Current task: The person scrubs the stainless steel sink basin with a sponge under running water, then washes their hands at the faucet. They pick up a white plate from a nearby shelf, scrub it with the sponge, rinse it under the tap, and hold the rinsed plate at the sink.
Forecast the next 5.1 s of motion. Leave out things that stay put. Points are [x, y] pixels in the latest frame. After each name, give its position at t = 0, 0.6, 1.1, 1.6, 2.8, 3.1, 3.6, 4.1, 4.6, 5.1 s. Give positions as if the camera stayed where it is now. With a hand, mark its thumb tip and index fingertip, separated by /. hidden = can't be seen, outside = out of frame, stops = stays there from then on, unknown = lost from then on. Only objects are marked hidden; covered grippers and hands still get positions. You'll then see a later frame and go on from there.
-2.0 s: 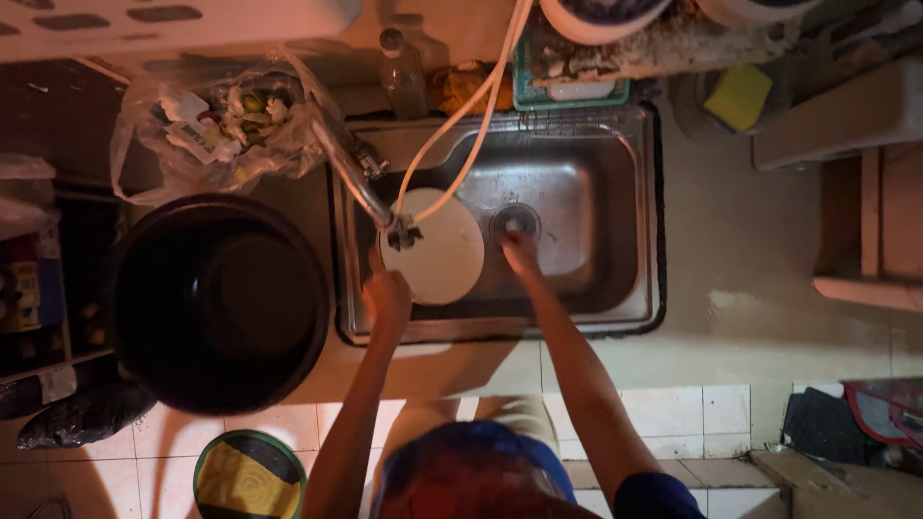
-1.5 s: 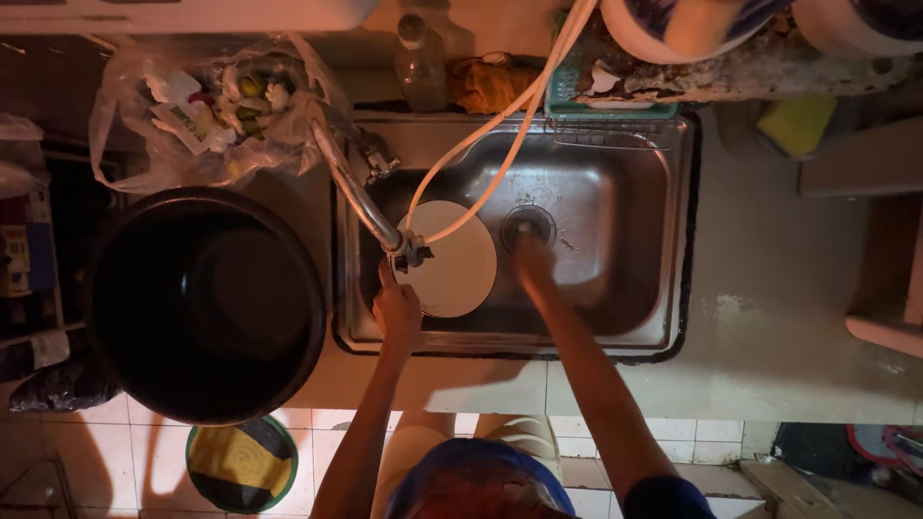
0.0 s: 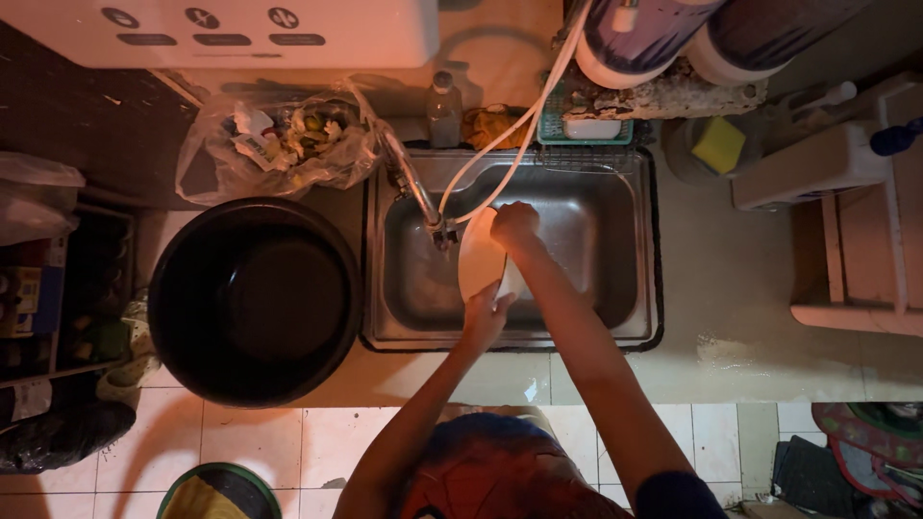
white bowl with dark rim: [487, 257] [449, 257] [465, 264] [461, 245] [486, 247] [494, 255] [485, 259] [480, 251] [473, 262] [486, 258]
left hand: [512, 295]/[505, 280] [485, 273]/[469, 253] [449, 249]/[447, 241] [463, 251]/[447, 242] [462, 285]/[464, 263] [446, 263]/[433, 246] [446, 259]/[445, 252] [444, 254]/[475, 232] [424, 263]/[436, 238] [440, 243]/[433, 231]
right hand: [502, 222]/[507, 220] [461, 224]/[472, 226] [423, 231]/[428, 217] [499, 243]/[508, 246] [519, 259]/[515, 252] [532, 269]/[519, 263] [518, 272]/[514, 272] [495, 266]/[496, 259] [509, 252]/[501, 230] [530, 251]/[517, 221]

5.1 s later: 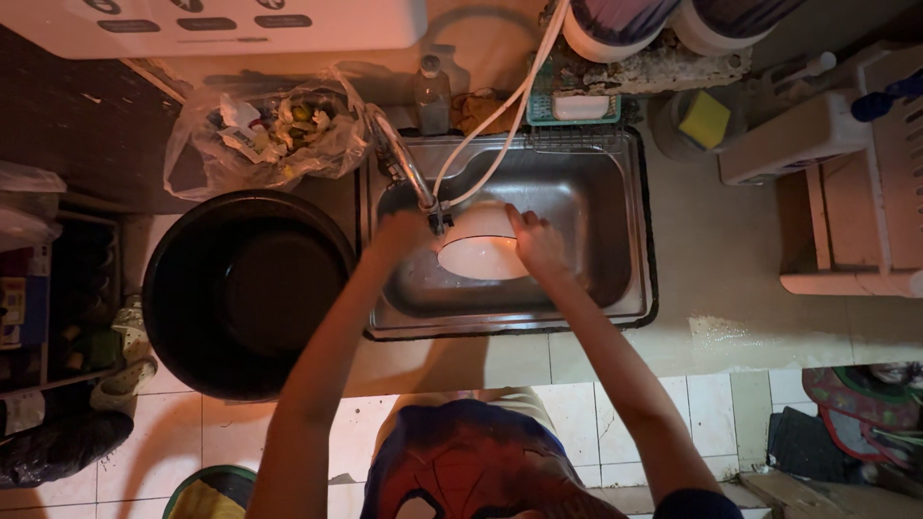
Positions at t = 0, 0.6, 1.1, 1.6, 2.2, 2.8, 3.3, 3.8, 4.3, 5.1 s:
white bowl with dark rim: [483, 242] [500, 226] [543, 232] [578, 249] [616, 271] [638, 264] [672, 283] [706, 292] [718, 284] [718, 284]
yellow and green sponge: [704, 120] [704, 120] [704, 120] [704, 120] [711, 123] [751, 140] [765, 198] [754, 248] [777, 255] [811, 199]
left hand: [436, 230]/[429, 218] [407, 184]/[410, 179] [421, 179]/[417, 172] [530, 267]/[529, 242] [571, 294]/[570, 264] [595, 283]/[588, 258] [625, 289]/[621, 267] [662, 286]/[661, 268] [676, 264]/[654, 259] [822, 187]/[811, 168]
right hand: [526, 233]/[513, 204] [553, 233]/[536, 198] [594, 242]/[602, 228] [613, 277]/[607, 277] [710, 111]/[730, 123] [740, 138]/[731, 131] [794, 164]/[747, 169] [775, 222]/[751, 220] [802, 232]/[786, 228] [841, 172]/[831, 170]

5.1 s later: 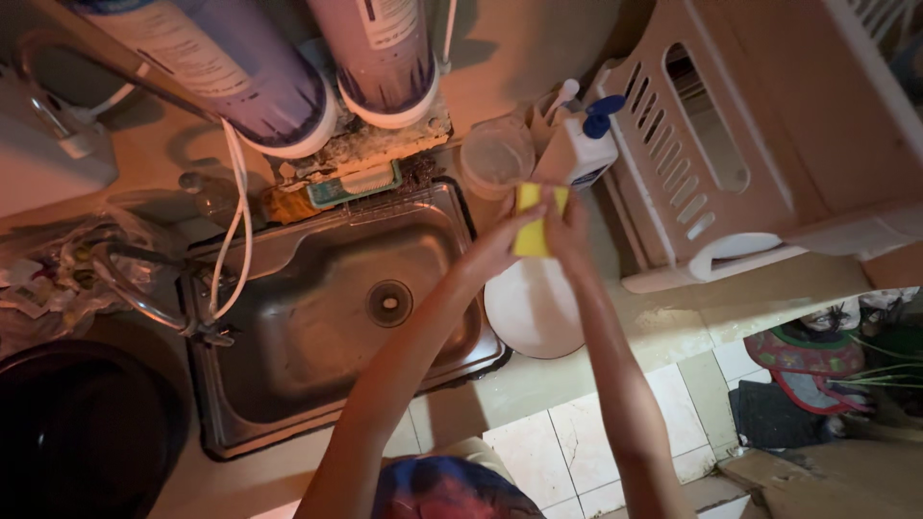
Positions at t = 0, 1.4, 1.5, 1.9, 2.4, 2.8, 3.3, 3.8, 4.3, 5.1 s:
white bowl with dark rim: [538, 303] [538, 303] [538, 303] [538, 303] [538, 303] [538, 303] [529, 300] [385, 309] [356, 353] [356, 359]
yellow and green sponge: [538, 219] [428, 242] [398, 278] [387, 316] [403, 326] [415, 327] [432, 329] [452, 353] [362, 366] [315, 342]
left hand: [536, 208]/[533, 191] [420, 217]/[437, 229] [390, 250]/[408, 260] [371, 293]/[390, 300] [385, 296]/[376, 299] [461, 295]/[449, 291] [476, 309]/[472, 279] [344, 337]/[334, 310] [314, 377]/[303, 354] [312, 398]/[303, 372]
right hand: [552, 189]/[553, 187] [545, 232]/[542, 233] [515, 263]/[510, 265] [416, 315]/[418, 301] [396, 315]/[391, 306] [422, 321]/[432, 313] [425, 340]/[429, 333] [442, 335]/[450, 323] [370, 369]/[354, 339] [332, 351]/[328, 330]

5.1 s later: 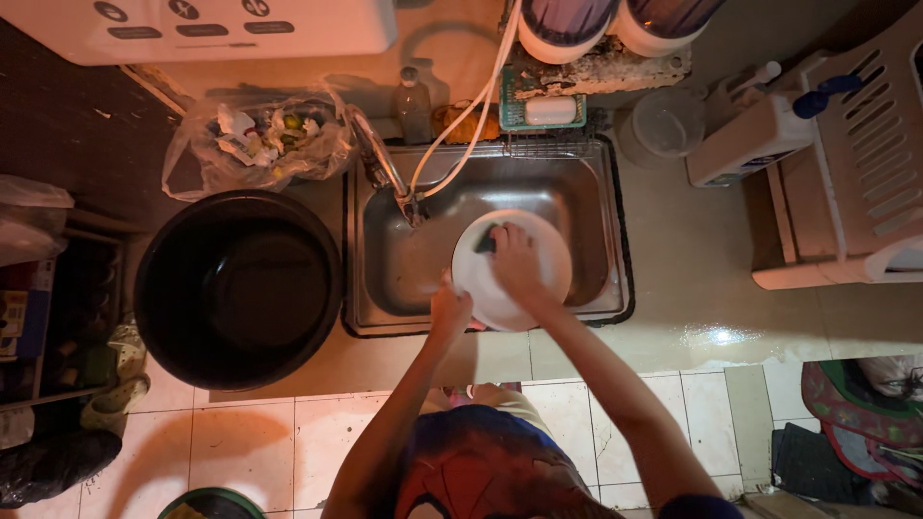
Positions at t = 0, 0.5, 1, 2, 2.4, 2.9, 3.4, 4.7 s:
white bowl with dark rim: [511, 270] [494, 265] [485, 275] [500, 257] [486, 269] [502, 253] [486, 261] [522, 258]
yellow and green sponge: [490, 239] [487, 242] [506, 256] [462, 255] [495, 272] [450, 265] [535, 228] hidden
left hand: [464, 292]/[454, 268] [446, 287]/[439, 265] [438, 294]/[431, 268] [454, 288]/[438, 264] [437, 297]/[432, 274] [450, 276]/[438, 256] [439, 288]/[435, 271] [498, 310]/[493, 312]
right hand: [493, 255]/[496, 234] [490, 262]/[487, 241] [507, 261]/[491, 247] [464, 269]/[468, 245] [503, 278]/[483, 254] [456, 280]/[458, 257] [533, 244]/[541, 218] [511, 234]/[485, 224]

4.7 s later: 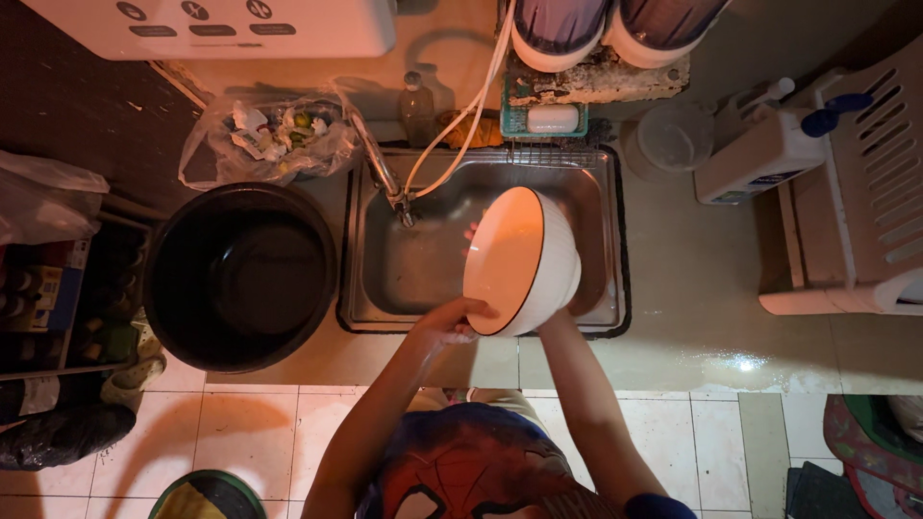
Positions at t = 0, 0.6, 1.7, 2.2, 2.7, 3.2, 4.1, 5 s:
white bowl with dark rim: [519, 261] [504, 252] [521, 254] [519, 268] [511, 265] [516, 287] [521, 270] [505, 262]
yellow and green sponge: hidden [556, 207] [591, 241] [528, 237] [533, 234] [539, 231] [563, 237] [572, 265]
left hand: [490, 311]/[485, 313] [489, 300]/[484, 300] [472, 254]/[465, 237] [483, 245]/[500, 227] [459, 245]/[460, 226] [469, 257]/[473, 241] [475, 246]/[479, 224] [454, 237]/[452, 223]
right hand: [505, 236]/[481, 224] [558, 207]/[543, 203] [576, 246]/[588, 236] [537, 249]/[528, 224] [540, 273]/[541, 263] [536, 240]/[539, 214] [564, 247]/[568, 221] [546, 264]/[553, 254]

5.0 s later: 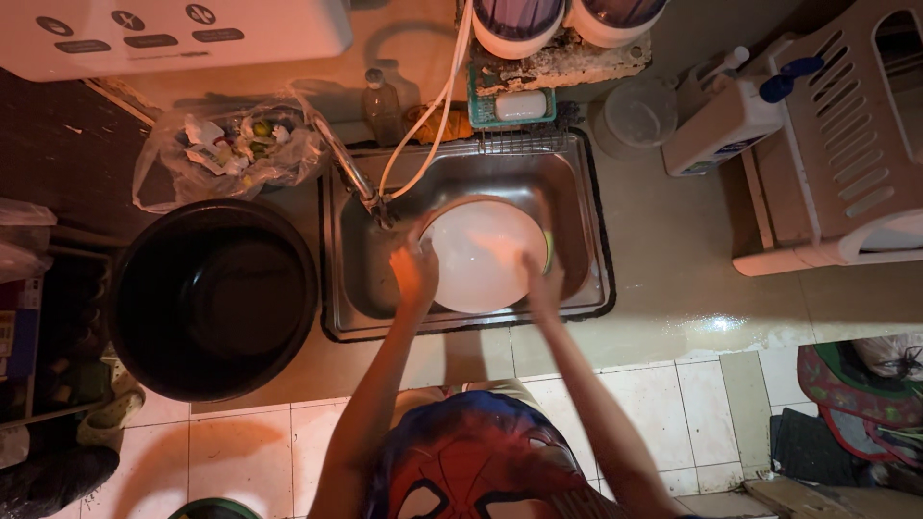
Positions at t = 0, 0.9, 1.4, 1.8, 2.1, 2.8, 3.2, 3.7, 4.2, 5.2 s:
white bowl with dark rim: [482, 255] [472, 266] [491, 251] [501, 258] [501, 252] [487, 275] [480, 232] [501, 249] [494, 271] [494, 255]
yellow and green sponge: [548, 251] [505, 216] [562, 249] [544, 230] [515, 224] [535, 235] [545, 262] [499, 234] [506, 277] [557, 223]
left hand: [428, 236]/[424, 222] [419, 253]/[414, 237] [435, 249]/[427, 230] [451, 248]/[464, 216] [450, 250]/[465, 216] [435, 271]/[424, 249] [449, 271]/[434, 249] [453, 271]/[444, 246] [441, 274]/[430, 248] [458, 290]/[446, 262]
right hand: [522, 253]/[528, 242] [505, 228]/[509, 198] [531, 250]/[545, 239] [544, 241]/[547, 213] [526, 230]/[510, 204] [547, 226]/[521, 224] [548, 268]/[546, 253] [508, 239]/[519, 222] [511, 286]/[497, 268] [555, 224]/[557, 214]

